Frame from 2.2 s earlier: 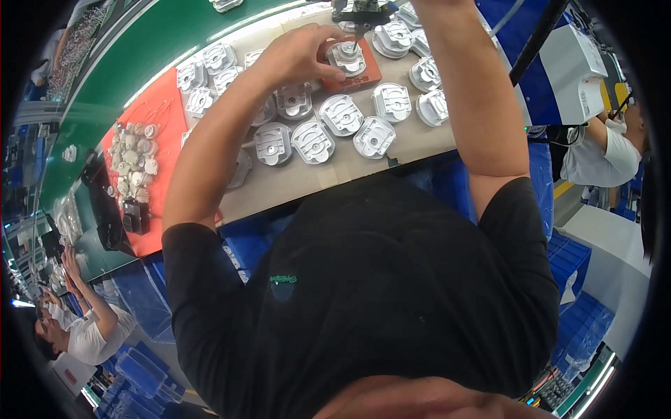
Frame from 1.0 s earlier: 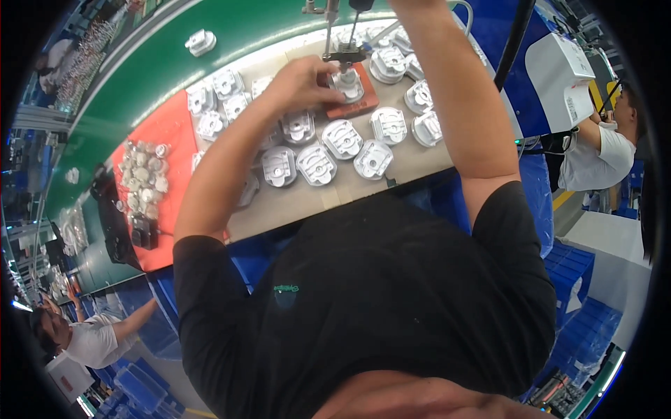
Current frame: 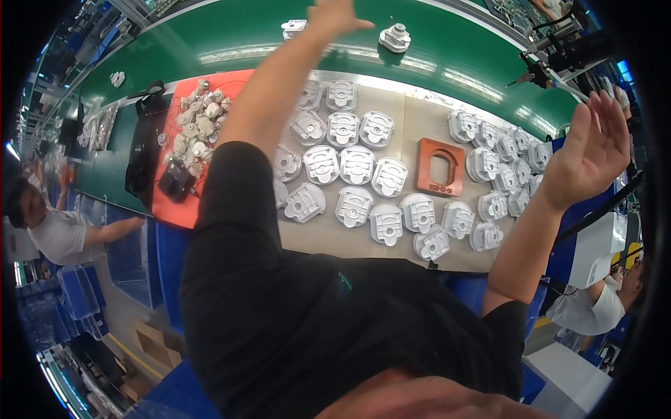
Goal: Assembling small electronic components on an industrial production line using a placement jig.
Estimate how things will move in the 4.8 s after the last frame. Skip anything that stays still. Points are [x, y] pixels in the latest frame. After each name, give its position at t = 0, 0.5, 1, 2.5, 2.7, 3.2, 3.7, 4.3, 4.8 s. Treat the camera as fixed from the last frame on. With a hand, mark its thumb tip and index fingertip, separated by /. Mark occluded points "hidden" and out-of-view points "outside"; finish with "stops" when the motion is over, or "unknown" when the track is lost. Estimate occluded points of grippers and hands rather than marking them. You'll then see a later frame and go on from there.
white plastic housing: [295, 29] [307, 28] [440, 161] stops
small round motor with wire: hidden hidden hidden hidden [233, 62] [404, 80] [434, 140] [433, 146] [437, 145]
left hand: [368, 26]/[341, 2] [311, 28]/[303, 14] [456, 150]/[430, 121] [238, 92]/[230, 83] [221, 60]/[226, 50] [387, 68]/[411, 64] [425, 132]/[442, 132] [433, 143]/[442, 134] [434, 148]/[443, 134]
right hand: [581, 101]/[614, 108] [534, 136]/[559, 121] [476, 164]/[485, 152] [467, 161]/[472, 144] [463, 162]/[470, 145] [472, 152]/[482, 138] [448, 164]/[451, 141] [444, 160]/[445, 149] [446, 159]/[447, 142]

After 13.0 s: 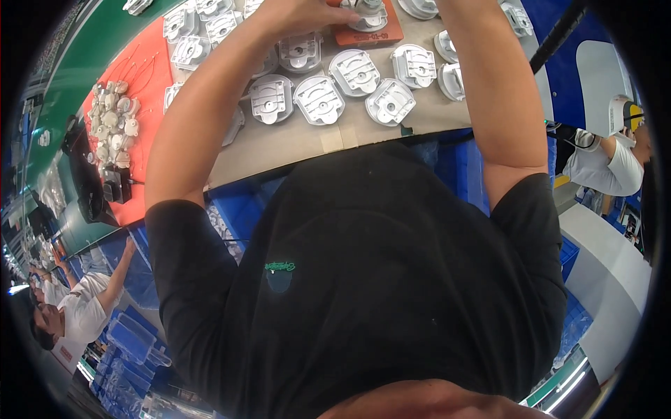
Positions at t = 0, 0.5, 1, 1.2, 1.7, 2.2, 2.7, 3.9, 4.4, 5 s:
white plastic housing: [369, 18] [377, 16] outside outside outside stops
white plastic housing: [136, 4] [136, 4] [136, 4] [136, 4] [136, 4] outside [348, 13] [369, 22] [362, 15] [362, 15]
small round motor with wire: [369, 5] [361, 6] outside outside outside hidden hidden hidden hidden hidden
left hand: [352, 12]/outside [350, 22]/outside [367, 2]/outside outside [137, 13]/outside outside [368, 5]/outside outside [143, 93]/[129, 97] [135, 103]/[127, 98]

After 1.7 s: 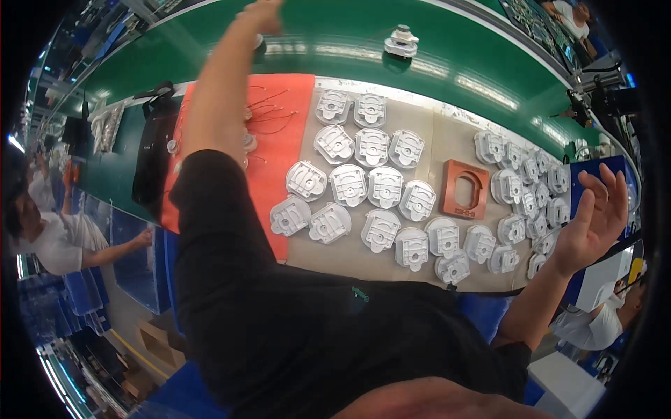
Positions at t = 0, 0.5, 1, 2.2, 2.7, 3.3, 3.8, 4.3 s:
white plastic housing: [258, 41] [339, 33] [458, 177] [467, 193] [466, 186] stops
small round motor with wire: hidden hidden hidden hidden hidden [232, 121] [308, 53] [460, 167]
left hand: [277, 34]/[280, 2] [328, 38]/[315, 25] [468, 169]/[441, 138] [478, 168]/[444, 146] [250, 121]/[235, 114] [236, 124]/[231, 112] [293, 58]/[297, 38] [460, 163]/[465, 147]
right hand: [594, 192]/[620, 174] [518, 184]/[530, 165] [488, 190]/[498, 179] [495, 190]/[501, 177] [499, 192]/[503, 178] [494, 195]/[501, 177] [484, 196]/[494, 179] [481, 182]/[486, 165]

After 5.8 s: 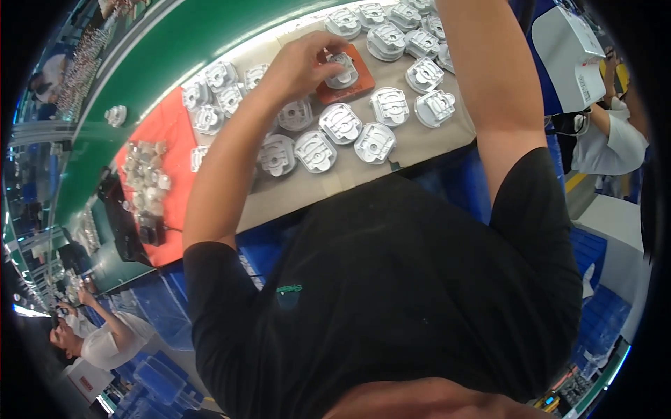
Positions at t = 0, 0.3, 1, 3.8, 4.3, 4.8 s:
white plastic housing: [341, 71] [342, 72] [343, 73] [266, 16] [170, 61] hidden
white plastic housing: [115, 115] [115, 115] [115, 115] [115, 115] [115, 115] [195, 86]
small round motor with wire: [335, 62] [338, 61] [341, 61] [263, 8] [164, 57] hidden
arm-mounted electric screwdriver: hidden [357, 24] [350, 36] outside hidden hidden
left hand: [340, 67]/[343, 44] [342, 66]/[343, 36] [341, 64]/[335, 45] [267, 26]/[247, 15] [172, 60]/[156, 68] [121, 166]/[117, 162]

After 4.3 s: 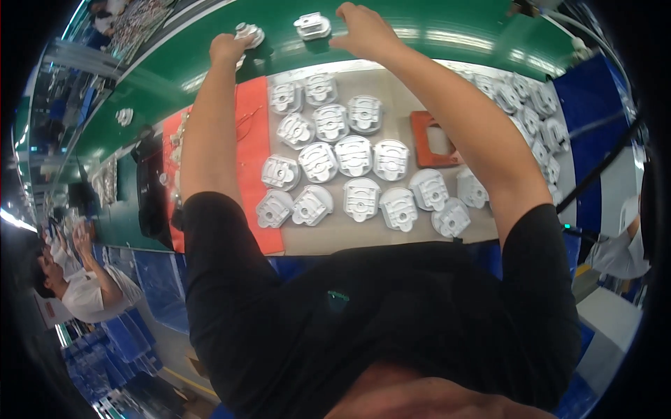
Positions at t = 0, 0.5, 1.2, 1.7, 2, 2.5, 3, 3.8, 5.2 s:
white plastic housing: [312, 26] [367, 63] [430, 120] [442, 129] [443, 131] [438, 129] [438, 129] [438, 129] [431, 126]
small round motor with wire: hidden hidden hidden [154, 160] [169, 133] [389, 101] [449, 138] [424, 107] [429, 110]
left hand: [252, 37]/[231, 38] [169, 132]/[165, 126] [226, 155]/[211, 142] [145, 164]/[151, 149] [148, 159]/[171, 108] [370, 106]/[385, 78] [446, 156]/[448, 123] [427, 118]/[422, 98] [424, 116]/[424, 94]
right hand: [340, 36]/[343, 20] [314, 26]/[308, 18] [453, 108]/[422, 89] [454, 116]/[429, 112] [449, 114]/[425, 110] [445, 104]/[435, 74] [430, 76]/[417, 58] [459, 135]/[456, 116] [449, 133]/[439, 111]

